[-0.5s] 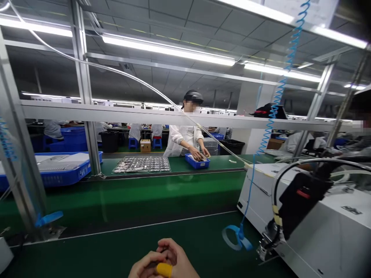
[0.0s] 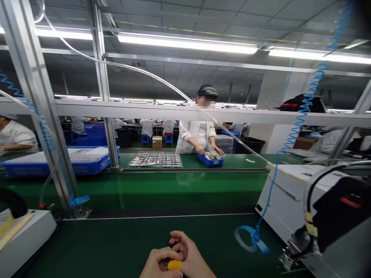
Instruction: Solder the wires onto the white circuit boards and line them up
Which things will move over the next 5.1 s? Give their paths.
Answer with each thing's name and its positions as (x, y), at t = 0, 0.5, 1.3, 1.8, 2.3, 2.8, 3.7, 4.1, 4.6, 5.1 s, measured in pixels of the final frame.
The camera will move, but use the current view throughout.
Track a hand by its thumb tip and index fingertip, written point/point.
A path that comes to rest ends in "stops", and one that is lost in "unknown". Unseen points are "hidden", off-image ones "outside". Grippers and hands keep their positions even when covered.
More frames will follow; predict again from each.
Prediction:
yellow rubber finger cot: (174, 265) (174, 263) (175, 256) (173, 250) hidden hidden hidden (176, 259) (175, 256) (175, 253)
right hand: (168, 266)/(169, 235) (171, 259)/(173, 237) (173, 253)/(172, 248) (174, 252)/(173, 246) (175, 258)/(171, 242) (178, 271)/(164, 246) outside/(162, 252) (179, 273)/(164, 244) (178, 267)/(165, 243) (177, 266)/(165, 243)

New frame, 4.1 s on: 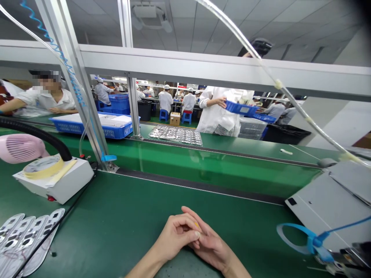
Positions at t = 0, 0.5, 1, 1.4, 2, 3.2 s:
yellow rubber finger cot: (197, 225) (196, 223) (196, 220) (194, 218) stops
left hand: (202, 233)/(200, 235) (201, 226)/(200, 237) (199, 226)/(201, 234) (197, 224)/(203, 229) (195, 222)/(201, 229) (194, 223)/(201, 228)
right hand: (200, 238)/(185, 210) (199, 233)/(185, 209) (197, 231)/(185, 209) (198, 226)/(190, 206) (196, 225)/(189, 208) (195, 224)/(189, 212)

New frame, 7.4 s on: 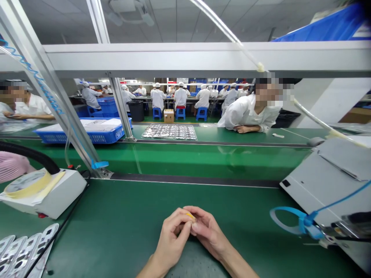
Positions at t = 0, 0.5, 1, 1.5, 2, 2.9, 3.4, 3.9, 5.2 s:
right hand: (194, 225)/(185, 209) (195, 226)/(185, 210) (196, 227)/(185, 209) (195, 226)/(186, 209) (198, 227)/(185, 209) (198, 227)/(182, 209) (198, 228)/(181, 210) (199, 231)/(182, 209) (194, 228)/(185, 210)

